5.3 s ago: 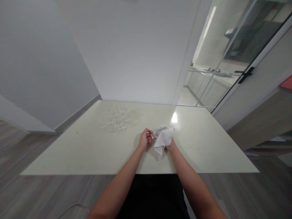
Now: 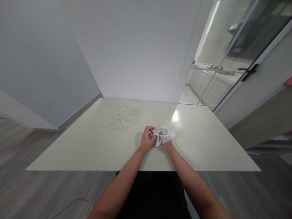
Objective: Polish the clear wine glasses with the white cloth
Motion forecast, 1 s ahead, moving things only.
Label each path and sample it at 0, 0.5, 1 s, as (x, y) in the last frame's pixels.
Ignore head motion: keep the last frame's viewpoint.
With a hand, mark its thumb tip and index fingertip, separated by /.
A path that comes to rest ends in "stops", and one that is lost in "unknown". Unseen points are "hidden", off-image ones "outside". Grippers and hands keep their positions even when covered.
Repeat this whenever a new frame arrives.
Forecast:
white cloth: (165, 136) (161, 140) (156, 143)
clear wine glass: (160, 132) (156, 136) (156, 135)
left hand: (157, 136)/(155, 130) (154, 133)/(157, 132) (154, 130)/(153, 127)

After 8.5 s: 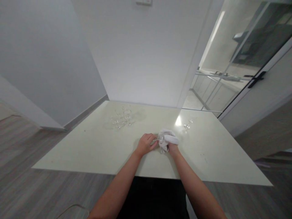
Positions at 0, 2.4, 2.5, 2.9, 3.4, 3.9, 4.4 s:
white cloth: (168, 140) hidden hidden (160, 148) stops
clear wine glass: (161, 139) (155, 135) (153, 135) (156, 141) stops
left hand: (158, 142)/(157, 139) (142, 128)/(143, 136) (141, 128)/(142, 135) (146, 131)/(147, 138) (147, 134)/(147, 141) (147, 135)/(148, 142) (146, 132)/(147, 140)

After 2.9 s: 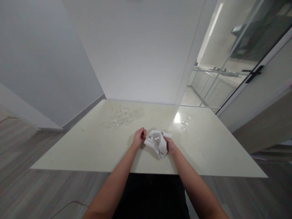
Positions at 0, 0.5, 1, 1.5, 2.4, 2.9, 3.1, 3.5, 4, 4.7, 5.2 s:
white cloth: (159, 145) (159, 145) (160, 144) (160, 144) (164, 137) (160, 150) (160, 148) (159, 147) (159, 147) (160, 147) (163, 135)
clear wine glass: (154, 138) (155, 141) (156, 141) (155, 139) (162, 134) (156, 140) (156, 139) (155, 138) (155, 138) (155, 139) (151, 131)
left hand: (144, 129)/(145, 136) (145, 132)/(145, 139) (145, 133)/(146, 140) (144, 130)/(145, 138) (156, 138)/(154, 139) (153, 136)/(153, 133) (151, 136)/(152, 131) (152, 138)/(153, 131) (153, 136)/(153, 130) (155, 138)/(155, 132) (145, 128)/(144, 124)
right hand: (161, 136)/(158, 137) (155, 142)/(154, 141) (155, 142)/(155, 141) (154, 144)/(152, 141) (160, 135)/(158, 135) (155, 149)/(155, 148) (155, 146)/(155, 145) (154, 147)/(154, 145) (153, 147)/(153, 145) (154, 146)/(153, 145) (163, 133)/(163, 131)

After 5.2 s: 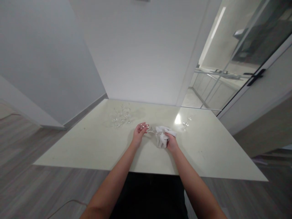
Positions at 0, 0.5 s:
left hand: (146, 128)/(145, 124) (152, 134)/(147, 124)

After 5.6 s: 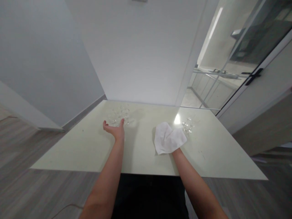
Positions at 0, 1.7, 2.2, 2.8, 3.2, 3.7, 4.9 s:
clear wine glass: (113, 122) (166, 138) (165, 137) (162, 136) stops
left hand: (122, 121)/(105, 122) (166, 143)/(166, 139) (163, 141)/(163, 137) (161, 140)/(160, 138) (156, 133)/(156, 135) stops

